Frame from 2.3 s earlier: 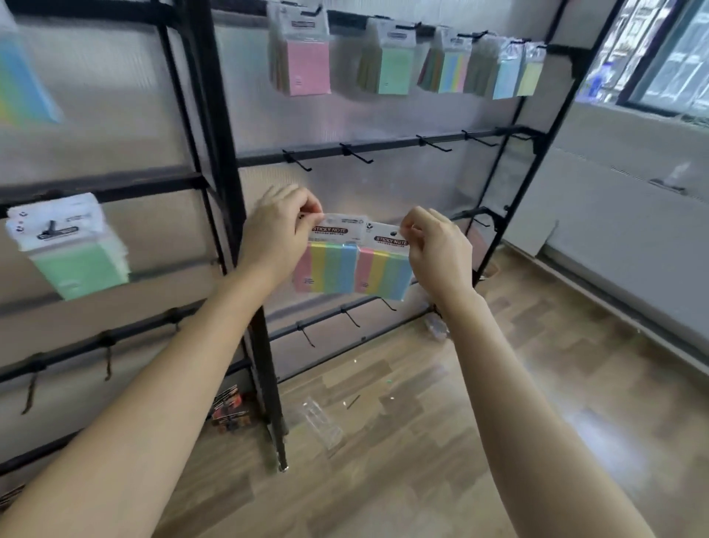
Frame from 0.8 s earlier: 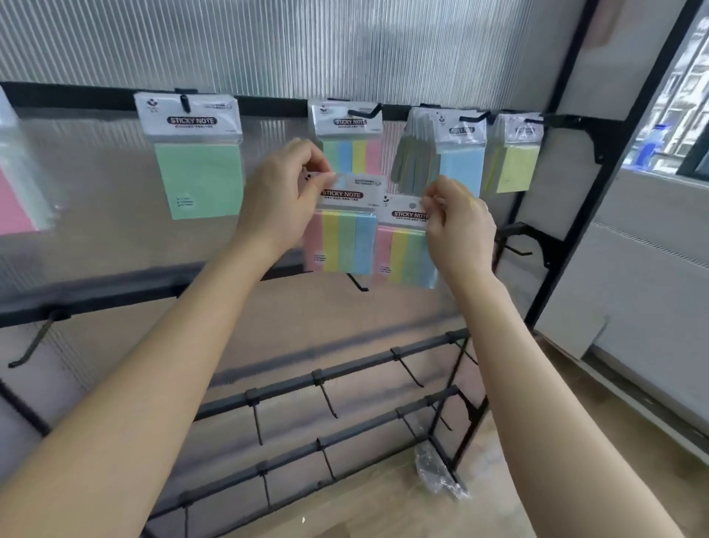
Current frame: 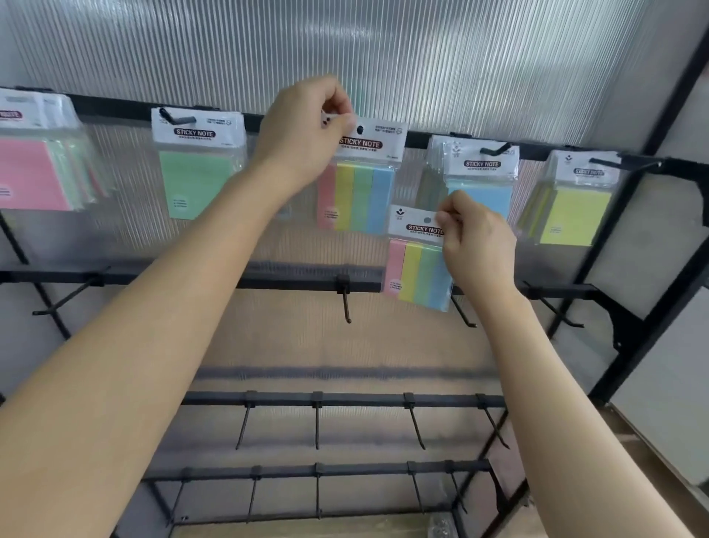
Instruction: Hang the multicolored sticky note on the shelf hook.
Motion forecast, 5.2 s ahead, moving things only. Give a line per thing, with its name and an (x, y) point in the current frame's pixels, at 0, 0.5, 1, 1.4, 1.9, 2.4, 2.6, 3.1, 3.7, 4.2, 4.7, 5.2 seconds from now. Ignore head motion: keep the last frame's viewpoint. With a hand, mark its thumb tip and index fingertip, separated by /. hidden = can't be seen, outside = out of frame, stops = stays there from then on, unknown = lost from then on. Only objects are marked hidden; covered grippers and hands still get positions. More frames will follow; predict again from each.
multicolored sticky note pack (pink, yellow, green, blue stripes): (419, 260) (416, 259) (396, 234) (355, 180) stops
left hand: (352, 117)/(349, 117) (345, 120)/(339, 121) (319, 142)/(312, 101) (287, 166)/(279, 126) (288, 181)/(281, 141) (286, 233)/(277, 196) (270, 281)/(262, 245) (90, 427)/(86, 377) outside outside outside outside
right hand: (448, 211)/(445, 217) (442, 211)/(439, 217) (421, 183)/(416, 189) (376, 115)/(372, 125) (371, 121)/(374, 126) (367, 230)/(379, 179) (345, 291)/(350, 243) (170, 415)/(176, 361) outside outside outside outside

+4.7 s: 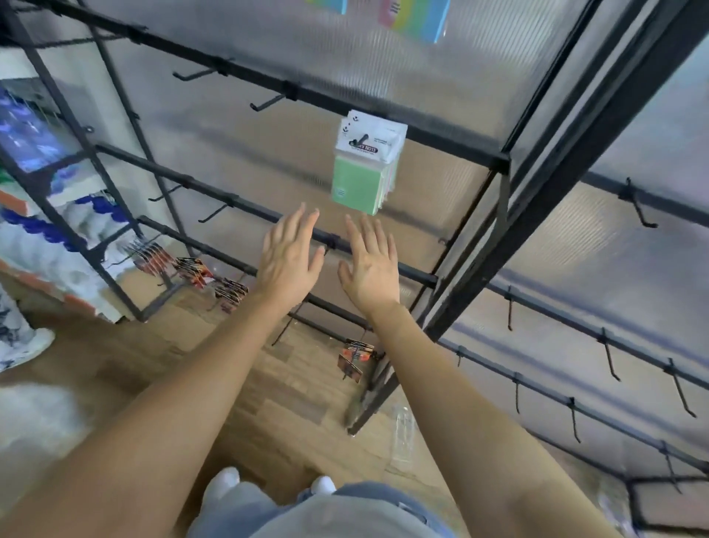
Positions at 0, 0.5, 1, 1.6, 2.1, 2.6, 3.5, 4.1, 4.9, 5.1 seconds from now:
multicolored sticky note pack (pink, yellow, green, blue stripes): (328, 4) (328, 4) (328, 4) outside outside outside outside (448, 236) outside outside
multicolored sticky note pack (pink, yellow, green, blue stripes): (415, 16) (415, 16) (415, 16) outside outside outside (384, 36) (520, 315) outside outside
left hand: (320, 244)/(313, 209) (322, 137)/(331, 83) outside outside outside outside outside (460, 162)/(455, 171) outside outside
right hand: (346, 255)/(351, 212) (366, 165)/(395, 116) (404, 15)/outside outside outside outside outside (605, 321)/(588, 304) outside outside

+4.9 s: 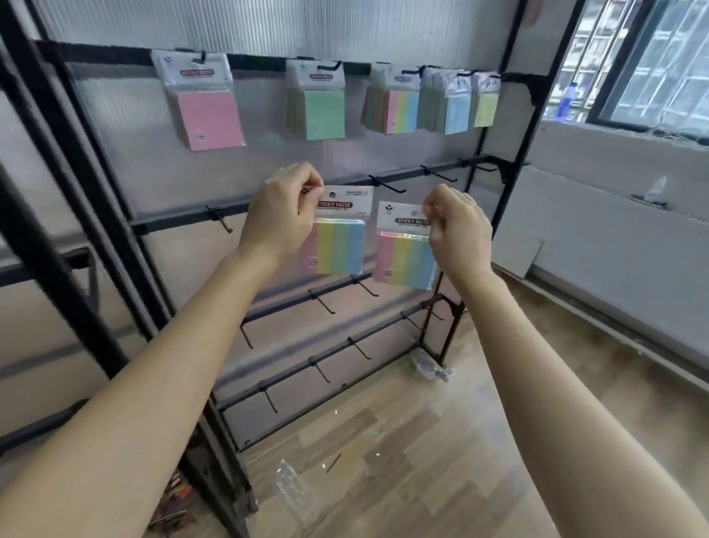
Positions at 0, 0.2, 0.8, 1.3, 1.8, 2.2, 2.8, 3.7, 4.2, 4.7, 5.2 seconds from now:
multicolored sticky note pack (pink, yellow, green, blue stripes): (338, 232) (369, 208) (401, 145) (428, 107) (433, 95) (417, 98) (427, 115) hidden hidden hidden hidden
multicolored sticky note pack (pink, yellow, green, blue stripes): (405, 246) (430, 222) (448, 154) (452, 132) (449, 123) (447, 119) (419, 94) (409, 101) (409, 101) (409, 101) hidden
left hand: (317, 185)/(317, 192) (353, 164)/(352, 170) (391, 110)/(390, 116) (412, 77)/(409, 82) (410, 59)/(410, 64) (394, 65)/(391, 67) (385, 90)/(370, 67) (384, 112)/(366, 91) (380, 175)/(364, 156) (351, 244)/(331, 224) (269, 401)/(224, 389)
right hand: (441, 210)/(431, 212) (464, 187)/(455, 190) (472, 123)/(467, 126) (463, 105)/(459, 108) (456, 93)/(452, 96) (454, 90)/(448, 93) (426, 56)/(421, 62) (415, 83)/(410, 59) (408, 171)/(404, 138) (375, 237)/(364, 203) (289, 368)/(255, 330)

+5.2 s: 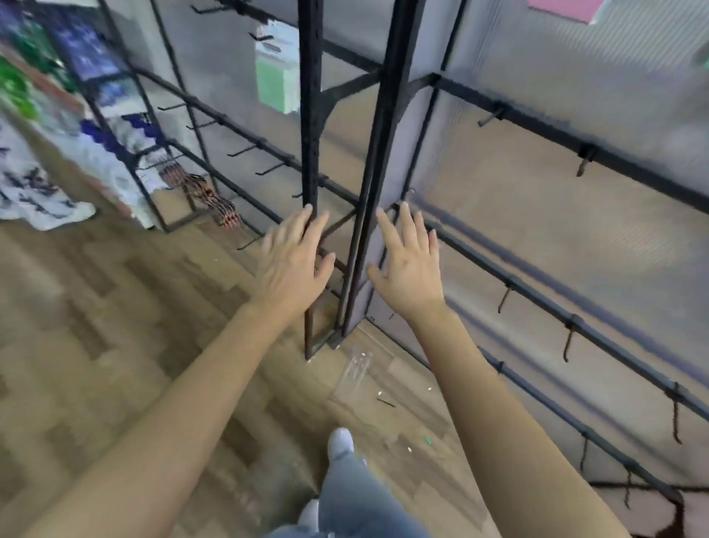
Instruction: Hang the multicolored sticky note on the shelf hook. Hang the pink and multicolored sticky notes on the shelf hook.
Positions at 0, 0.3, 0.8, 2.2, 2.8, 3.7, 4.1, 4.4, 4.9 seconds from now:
left hand: (329, 251)/(321, 210) (253, 232)/(237, 193) (192, 169)/(176, 133) outside outside outside outside outside outside
right hand: (369, 256)/(383, 203) (270, 238)/(267, 189) (207, 174)/(207, 132) outside outside outside outside outside outside

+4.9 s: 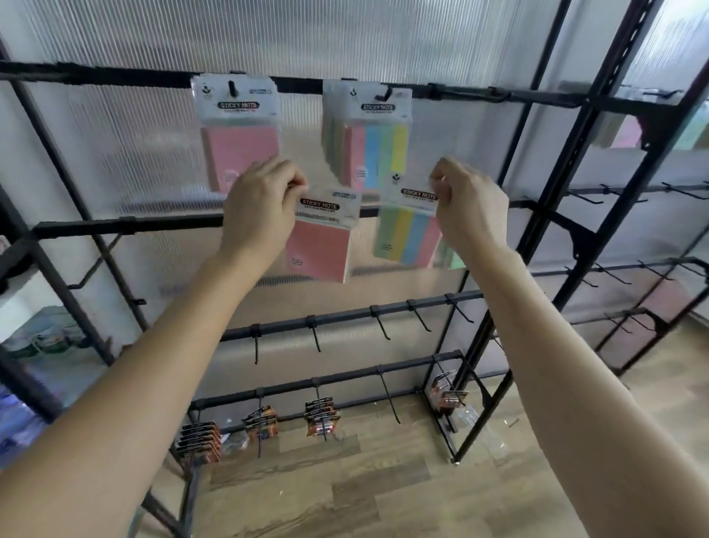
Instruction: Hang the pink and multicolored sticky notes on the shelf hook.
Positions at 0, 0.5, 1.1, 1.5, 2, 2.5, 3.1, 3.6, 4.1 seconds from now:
pink sticky note pack: (322, 235) (468, 323) (605, 365) (649, 367) (683, 317) outside outside (698, 168) (676, 147)
multicolored sticky note pack (green, yellow, blue, pink stripes): (409, 222) (535, 345) (699, 410) outside outside outside outside outside (680, 149)
left hand: (302, 182)/(300, 185) (462, 283)/(458, 286) (605, 334)/(601, 338) (654, 333)/(648, 335) (680, 295)/(677, 298) outside/(705, 270) outside (706, 145)/(700, 149) (685, 117)/(683, 122)
right hand: (451, 179)/(441, 180) (581, 333)/(569, 329) outside outside outside outside outside outside outside

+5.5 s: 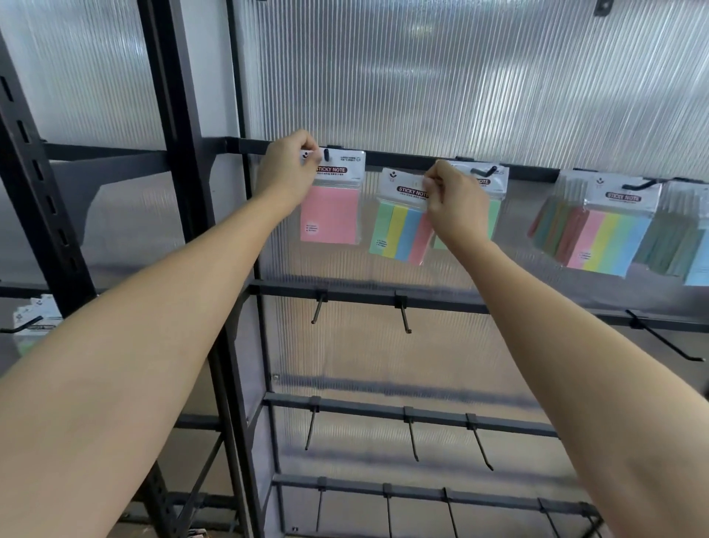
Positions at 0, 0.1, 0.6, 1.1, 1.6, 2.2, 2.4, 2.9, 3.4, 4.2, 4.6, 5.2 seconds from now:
multicolored sticky note pack (green, yellow, blue, pink stripes): (403, 217) (405, 218) (423, 246) (525, 287) (651, 233) (629, 220) (632, 221) (609, 225) (628, 227) (628, 227) hidden hidden
left hand: (315, 149)/(316, 154) (314, 146)/(315, 152) (328, 221)/(314, 170) (424, 266)/(425, 221) (519, 262)/(516, 218) (557, 227)/(554, 181) (556, 226)/(554, 181) (547, 229)/(544, 186) (540, 280)/(530, 240) (298, 435)/(282, 377) outside outside
right hand: (432, 178)/(429, 184) (432, 177)/(429, 183) (451, 206)/(449, 209) (553, 245)/(553, 253) (688, 183)/(673, 186) (663, 171)/(647, 175) (661, 170)/(646, 175) (643, 173)/(627, 173) (637, 275)/(626, 234) (378, 409)/(358, 356) outside/(98, 473) outside

